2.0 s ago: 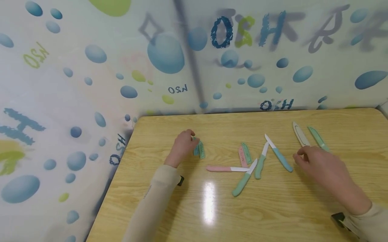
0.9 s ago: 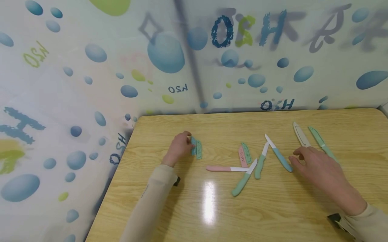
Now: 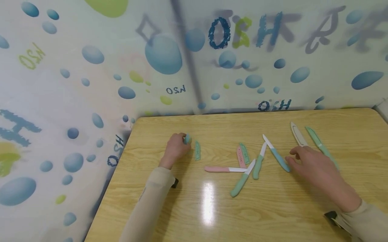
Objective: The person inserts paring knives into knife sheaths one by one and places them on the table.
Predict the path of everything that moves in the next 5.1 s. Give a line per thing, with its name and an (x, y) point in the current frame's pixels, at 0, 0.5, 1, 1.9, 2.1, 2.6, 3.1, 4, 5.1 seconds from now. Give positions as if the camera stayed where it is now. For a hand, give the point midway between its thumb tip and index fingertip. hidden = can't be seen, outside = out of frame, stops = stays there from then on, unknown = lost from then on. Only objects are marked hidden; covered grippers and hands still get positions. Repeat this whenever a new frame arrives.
blue knife sheath: (187, 140) (188, 136) (196, 141) (207, 146) (207, 147) (209, 147) (211, 148) (218, 150) (226, 150)
blue-handled paring knife: (276, 153) (276, 153) (276, 153) (275, 152) (275, 152) (281, 150) (279, 151) (266, 164) (256, 169)
left hand: (184, 140) (188, 136) (196, 137) (207, 142) (207, 142) (208, 143) (210, 143) (216, 144) (224, 145)
right hand: (286, 157) (279, 154) (275, 154) (274, 157) (274, 156) (278, 154) (277, 153) (263, 167) (255, 173)

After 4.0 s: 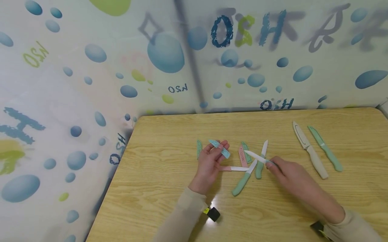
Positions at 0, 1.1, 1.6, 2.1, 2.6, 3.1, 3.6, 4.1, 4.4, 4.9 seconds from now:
blue knife sheath: (220, 149) (228, 149) (229, 149) (231, 150) (232, 150) (232, 150) (234, 151) stops
blue-handled paring knife: (268, 163) (259, 168) (257, 168) (255, 167) (253, 166) (251, 164) (249, 163) stops
left hand: (218, 143) (226, 144) (227, 144) (228, 145) (229, 145) (230, 146) (232, 146) (234, 147) stops
right hand: (265, 166) (257, 172) (255, 172) (252, 171) (250, 170) (247, 167) stops

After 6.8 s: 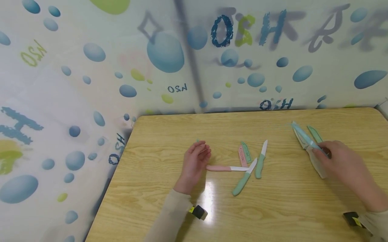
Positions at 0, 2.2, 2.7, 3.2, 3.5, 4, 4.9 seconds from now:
blue knife sheath: (301, 133) (325, 135) stops
blue-handled paring knife: (313, 145) (335, 148) stops
pink knife sheath: (243, 157) (243, 157) (243, 157) (243, 157) (242, 156) (236, 155) (233, 147)
left hand: (201, 144) (188, 144) (209, 141) (231, 145) (236, 149) (233, 150) (227, 148)

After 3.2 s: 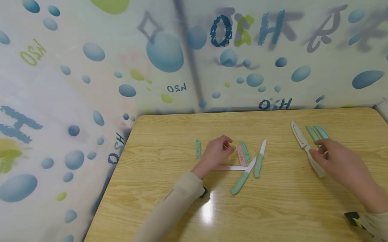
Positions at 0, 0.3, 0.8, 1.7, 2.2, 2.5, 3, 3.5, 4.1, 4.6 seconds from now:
pink knife sheath: (241, 156) (241, 156) (235, 154) (232, 146) (220, 142) (211, 144) (196, 143) (188, 147) (186, 148) (186, 149)
left hand: (230, 145) (235, 149) (232, 149) (226, 148) (220, 141) (210, 137) (194, 137) (186, 140) (183, 142) (183, 143)
right hand: (310, 149) (305, 148) (302, 146) (299, 146) (296, 148) (286, 151) (259, 156) (230, 164) (210, 168) (211, 172)

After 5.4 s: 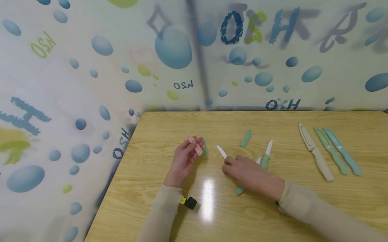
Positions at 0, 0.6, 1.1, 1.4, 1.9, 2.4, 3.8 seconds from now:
pink knife sheath: (196, 145) (198, 144) (200, 143) (203, 143) (213, 145) (222, 149) (229, 149)
pink-handled paring knife: (229, 160) (227, 162) (236, 159) (248, 159) (253, 165) (255, 170) (256, 170)
left hand: (193, 139) (196, 138) (197, 136) (200, 137) (210, 139) (219, 143) (227, 145)
right hand: (224, 172) (225, 164) (233, 161) (240, 159) (247, 167) (251, 172) (252, 174)

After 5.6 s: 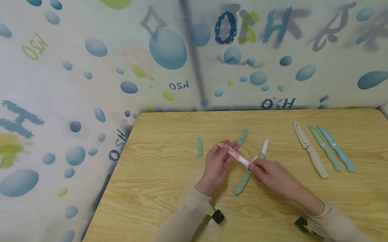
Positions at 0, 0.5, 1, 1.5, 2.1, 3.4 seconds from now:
pink knife sheath: (230, 150) (231, 151) (232, 151) (234, 152) (236, 152) (261, 144)
pink-handled paring knife: (251, 166) (250, 165) (250, 165) (249, 164) (248, 161) (274, 154)
right hand: (247, 170) (246, 169) (245, 169) (245, 167) (245, 166) (272, 158)

